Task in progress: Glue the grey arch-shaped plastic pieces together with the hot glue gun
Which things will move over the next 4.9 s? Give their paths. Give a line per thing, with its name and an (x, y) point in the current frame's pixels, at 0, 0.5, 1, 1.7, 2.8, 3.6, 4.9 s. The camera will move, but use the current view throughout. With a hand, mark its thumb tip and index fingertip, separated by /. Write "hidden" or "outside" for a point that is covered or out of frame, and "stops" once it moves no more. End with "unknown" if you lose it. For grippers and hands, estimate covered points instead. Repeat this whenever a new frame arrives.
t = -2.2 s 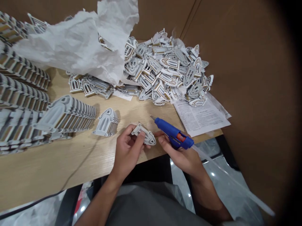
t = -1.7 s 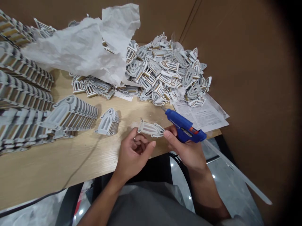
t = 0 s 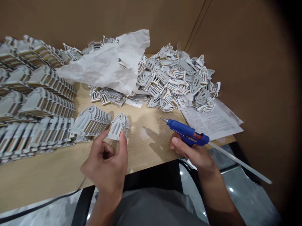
blue hot glue gun: hidden hidden (188, 131) (182, 125) (209, 83) (177, 117) (189, 130)
small translucent plastic film: (144, 133) (144, 133) (144, 133) (144, 133) hidden (145, 135) (165, 133)
left hand: (121, 135)/(109, 130) (124, 134)/(111, 129) (132, 146)/(115, 139) (145, 137)/(143, 134) (146, 138)/(148, 140) (143, 138)/(145, 135) (165, 132)/(160, 137)

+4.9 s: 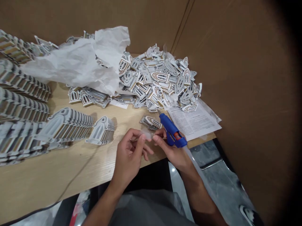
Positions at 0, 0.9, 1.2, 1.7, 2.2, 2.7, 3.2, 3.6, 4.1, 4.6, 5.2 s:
blue hot glue gun: (172, 131) (188, 129) (189, 129) (202, 129) (199, 129) (181, 136) (177, 134) (163, 138) (162, 139) (154, 140) (154, 137)
grey arch-shaped plastic piece: (151, 122) (151, 122) (151, 122) (155, 124) (153, 116) (147, 132) (139, 133) (139, 138) (140, 139) (137, 138) (137, 136)
small translucent plastic film: (147, 136) (160, 138) (161, 133) (175, 129) (173, 130) (157, 147) (152, 138) (145, 140) hidden hidden hidden
left hand: (148, 134)/(145, 140) (156, 138)/(156, 143) (156, 134)/(157, 137) (149, 128)/(158, 116) (148, 117)/(154, 118) (149, 125)/(141, 119) (146, 138)/(145, 135) (145, 146)/(148, 136) (143, 151)/(148, 137) (142, 146)/(143, 131) (142, 142)/(143, 133)
right hand: (154, 135)/(161, 139) (164, 132)/(172, 137) (170, 131)/(174, 129) (181, 127)/(186, 134) (179, 127)/(186, 135) (161, 142)/(168, 146) (158, 137)/(166, 141) (149, 140)/(152, 139) (147, 143)/(152, 141) (146, 145)/(153, 147) (141, 140)/(150, 141)

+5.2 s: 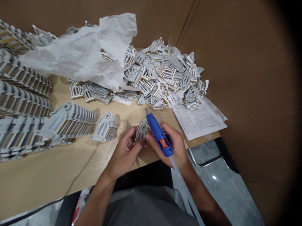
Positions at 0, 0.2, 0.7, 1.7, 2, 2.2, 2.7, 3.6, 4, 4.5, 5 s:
blue hot glue gun: (159, 134) (168, 136) (161, 138) (162, 139) (161, 139) (160, 140) (148, 151) (177, 138) (169, 142) stops
grey arch-shaped plastic piece: (141, 133) (138, 132) (137, 131) (137, 130) (137, 130) (137, 130) (137, 129) (142, 139) (140, 141) stops
left hand: (147, 139)/(147, 130) (143, 133)/(142, 129) (144, 135)/(141, 123) (143, 135)/(139, 120) (143, 135)/(138, 121) (142, 135)/(138, 120) (148, 137)/(142, 121) (146, 134)/(142, 141) (143, 135)/(141, 143) stops
right hand: (146, 137)/(155, 138) (157, 146)/(155, 144) (155, 146)/(150, 146) (151, 145)/(146, 137) (150, 146)/(147, 137) (147, 148)/(148, 143) (147, 154)/(144, 151) (177, 140)/(166, 148) (167, 148)/(161, 151) (161, 149)/(158, 150) (160, 151)/(152, 141)

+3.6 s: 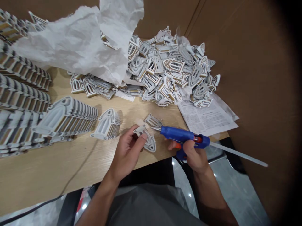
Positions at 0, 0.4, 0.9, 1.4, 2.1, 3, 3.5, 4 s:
blue hot glue gun: (184, 138) (175, 142) (173, 142) (173, 141) (169, 149) (174, 134) (189, 128) (186, 131)
grey arch-shaped plastic piece: (146, 138) (144, 140) (143, 140) (143, 140) (142, 136) (147, 136) (158, 138) (131, 141)
left hand: (150, 133)/(145, 140) (147, 134)/(144, 142) (146, 134)/(142, 142) (146, 134)/(143, 141) (145, 132)/(143, 140) (149, 134)/(145, 141) (155, 144)/(150, 128) (130, 149)/(128, 140)
right hand: (186, 141)/(171, 149) (174, 149)/(166, 151) (167, 150)/(163, 150) (166, 152)/(156, 140) (153, 158)/(172, 161) (157, 140)/(164, 145) (170, 132)/(175, 136) (172, 136)/(169, 136)

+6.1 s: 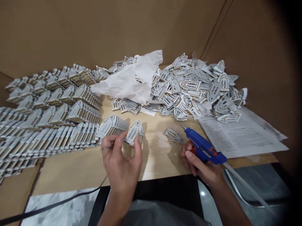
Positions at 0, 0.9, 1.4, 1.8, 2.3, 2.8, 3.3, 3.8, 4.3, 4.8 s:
blue hot glue gun: (204, 146) (204, 146) (204, 147) (204, 146) (204, 147) (207, 146) (210, 144) stops
left hand: (134, 138)/(129, 132) (133, 141)/(126, 136) (133, 139)/(126, 136) (134, 139)/(126, 132) (167, 151)/(157, 132) (169, 130)/(155, 112) (170, 144)/(161, 118) (149, 141)/(150, 118) (122, 142)/(121, 124) (177, 171)/(192, 187)
right hand: (185, 150)/(187, 150) (185, 151)/(187, 150) (185, 151)/(187, 151) (186, 151)/(187, 150) (186, 151)/(187, 150) (189, 150)/(190, 150) (193, 148)/(194, 150) stops

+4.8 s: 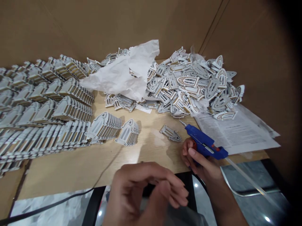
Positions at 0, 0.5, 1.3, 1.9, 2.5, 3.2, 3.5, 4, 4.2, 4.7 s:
blue hot glue gun: (206, 143) (205, 142) (212, 149) (189, 142) (226, 139) (232, 139) (232, 143) (211, 142) (212, 142) (219, 150)
grey arch-shaped plastic piece: (170, 134) (170, 134) (170, 134) (170, 134) (172, 131) (178, 130) (180, 139) (167, 144) (167, 143) (172, 146)
small translucent plastic film: hidden hidden hidden (169, 143) (189, 140) (199, 136) (196, 139) (183, 138) (184, 139) (186, 145)
left hand: (172, 176)/(189, 193) (160, 154)/(157, 168) (154, 140)/(156, 142) (166, 142)/(168, 147) (170, 136)/(167, 129) (172, 135)/(174, 131) (180, 136)/(177, 134) (170, 135)/(175, 135) (169, 136)/(172, 139) (174, 137)/(169, 149)
right hand: (188, 148)/(188, 149) (188, 147)/(189, 147) (189, 148)/(194, 152) (172, 142)/(173, 141) (201, 135)/(201, 136) (207, 133)/(209, 137) (206, 139)/(205, 139) (189, 138)/(190, 139) (190, 138)/(191, 138) (191, 146)/(192, 148)

